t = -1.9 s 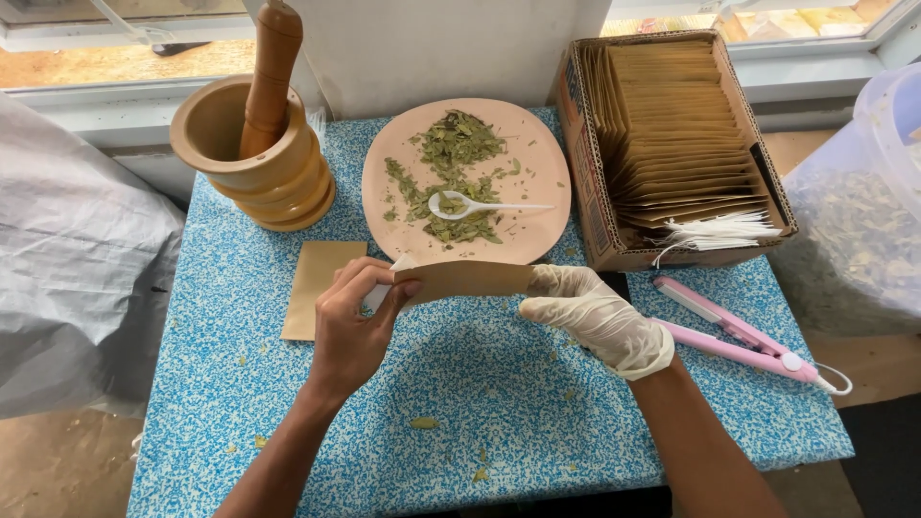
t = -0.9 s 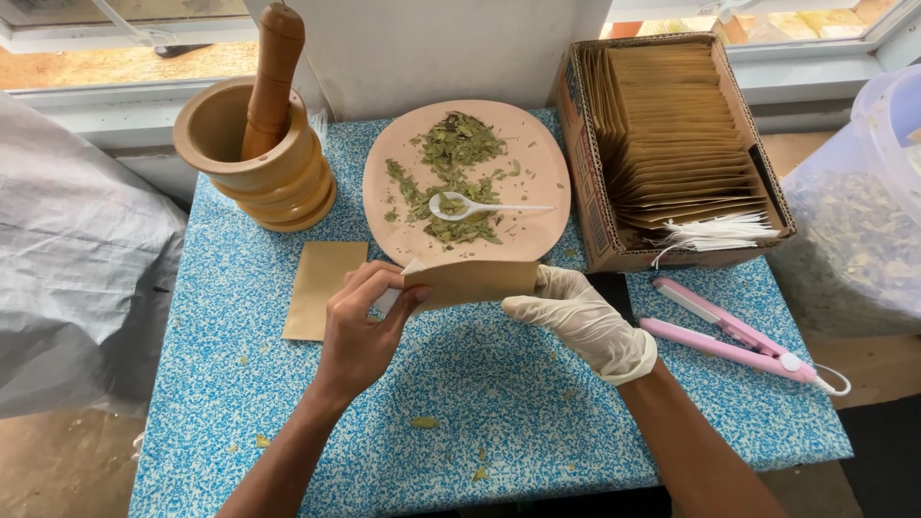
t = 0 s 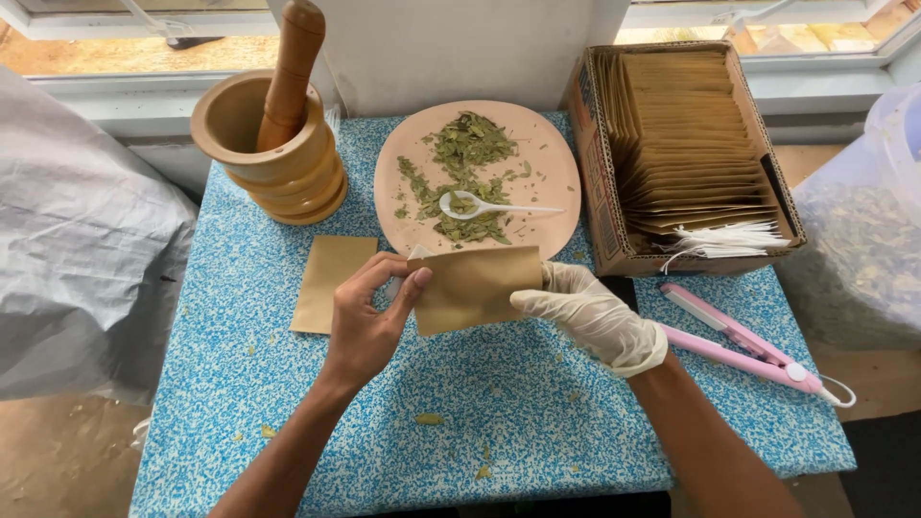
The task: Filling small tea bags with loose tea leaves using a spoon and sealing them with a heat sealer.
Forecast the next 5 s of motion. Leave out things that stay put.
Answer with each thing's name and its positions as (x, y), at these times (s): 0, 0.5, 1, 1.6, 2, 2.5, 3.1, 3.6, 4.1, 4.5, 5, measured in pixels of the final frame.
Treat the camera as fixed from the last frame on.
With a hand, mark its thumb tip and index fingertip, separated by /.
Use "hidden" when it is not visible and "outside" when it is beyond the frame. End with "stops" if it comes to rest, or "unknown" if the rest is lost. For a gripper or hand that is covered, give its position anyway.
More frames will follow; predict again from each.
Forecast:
brown kraft paper pouch: (476, 288) (475, 287) (475, 298) (473, 303) (474, 296) (486, 278) (481, 288) (479, 292) (478, 293) (480, 283) (488, 269)
white filled tea bag: (403, 275) (413, 262) (422, 266) (428, 270) (424, 266) (415, 271) (405, 277) (413, 265) (405, 305) (403, 295) (407, 294)
left hand: (425, 272)/(430, 277) (427, 270)/(435, 276) (431, 276)/(443, 287) (439, 285)/(445, 286) (440, 285)/(438, 288) (449, 296)/(445, 295) (431, 278)/(426, 285) (425, 274)/(429, 284) (421, 272)/(426, 287) (426, 275)/(424, 286) (443, 295)/(443, 290)
right hand: (500, 296)/(493, 283) (504, 320)/(488, 290) (512, 327)/(489, 301) (505, 337)/(483, 309) (513, 330)/(489, 296) (531, 309)/(513, 272) (526, 312)/(504, 279) (526, 317)/(502, 289) (525, 317)/(502, 287) (528, 305)/(508, 271) (535, 293)/(517, 253)

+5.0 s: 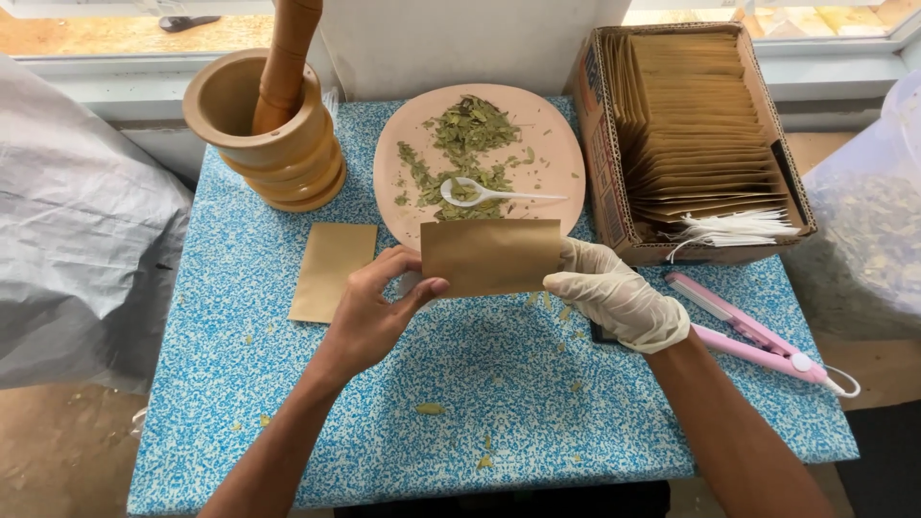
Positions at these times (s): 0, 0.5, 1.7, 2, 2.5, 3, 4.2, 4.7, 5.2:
brown kraft paper pouch: (491, 258) (487, 264) (488, 284) (501, 264) (505, 259) (505, 261) (501, 268) (499, 273) (493, 286)
white filled tea bag: (407, 282) (415, 261) (415, 267) (412, 265) (412, 269) (412, 268) stops
left hand: (445, 284)/(445, 279) (445, 282)/(438, 266) (436, 273)/(437, 273) (437, 274)/(433, 270) (436, 272)/(434, 273) (433, 270)/(433, 271) (434, 271)/(434, 273) (430, 269)/(432, 271) (428, 265)/(430, 264)
right hand: (538, 282)/(520, 241) (545, 291)/(524, 257) (516, 313)/(493, 287) (550, 291)/(526, 270) (556, 290)/(532, 264) (555, 300)/(527, 269) (528, 303)/(505, 262) (563, 312)/(540, 280) (537, 318)/(506, 281)

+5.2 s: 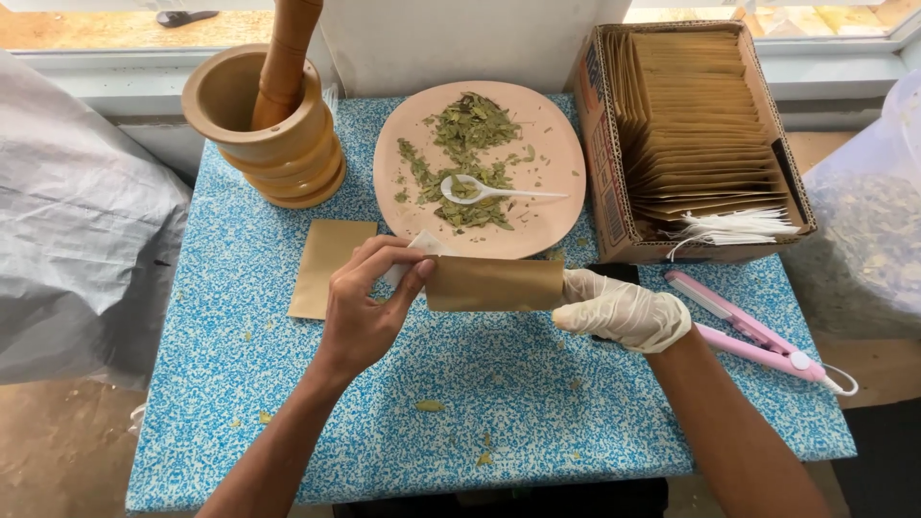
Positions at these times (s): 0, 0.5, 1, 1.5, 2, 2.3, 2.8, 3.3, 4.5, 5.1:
brown kraft paper pouch: (494, 283) (493, 282) (485, 285) (454, 313) (454, 311) (446, 305) (431, 297) (427, 301) (426, 292) (422, 292)
white filled tea bag: (412, 258) (411, 257) (400, 199) (494, 265) (503, 263) (496, 257) (485, 246) (480, 245) (536, 244) (515, 265)
left hand: (428, 263)/(431, 262) (429, 262)/(431, 261) (463, 291)/(427, 219) (521, 364)/(506, 276) (519, 359)/(506, 273) (515, 349)/(501, 265) (507, 336)/(480, 250) (504, 346)/(478, 257) (505, 321)/(458, 240) (504, 315)/(456, 237)
right hand: (537, 316)/(507, 279) (556, 310)/(528, 280) (542, 302)/(502, 278) (516, 310)/(473, 296) (513, 316)/(468, 298) (546, 307)/(497, 290) (565, 291)/(471, 270) (550, 272)/(541, 228) (511, 253)/(530, 240) (488, 278)/(511, 256)

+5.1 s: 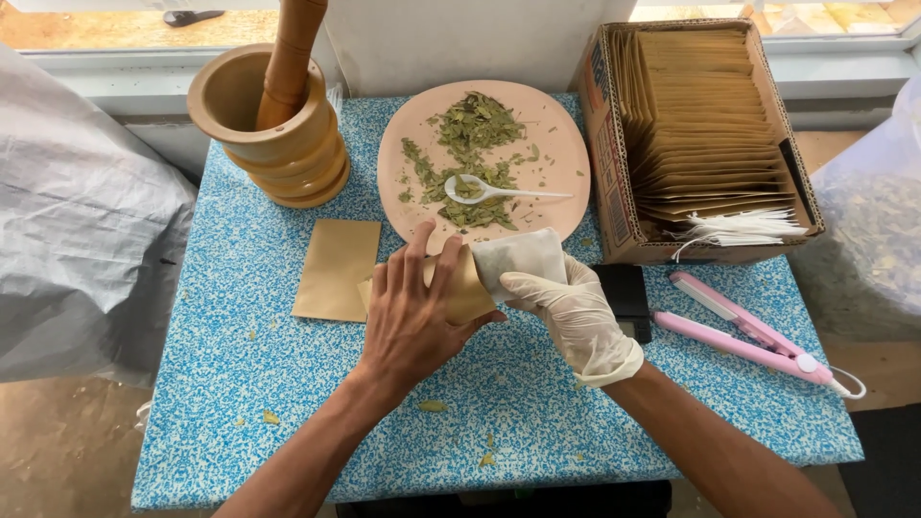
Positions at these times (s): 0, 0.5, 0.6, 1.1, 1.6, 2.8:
white filled tea bag: (518, 265) (518, 265) (518, 266) (517, 268) (512, 270) (506, 308)
left hand: (506, 316)/(458, 237) (506, 316)/(458, 236) (506, 315)/(458, 235) (510, 318)/(464, 238) (509, 320)/(466, 239) (482, 355)/(482, 264)
right hand: (491, 278)/(514, 256) (489, 283)/(515, 260) (490, 282)/(515, 262) (488, 290)/(512, 270) (488, 288)/(508, 265) (501, 383)/(484, 323)

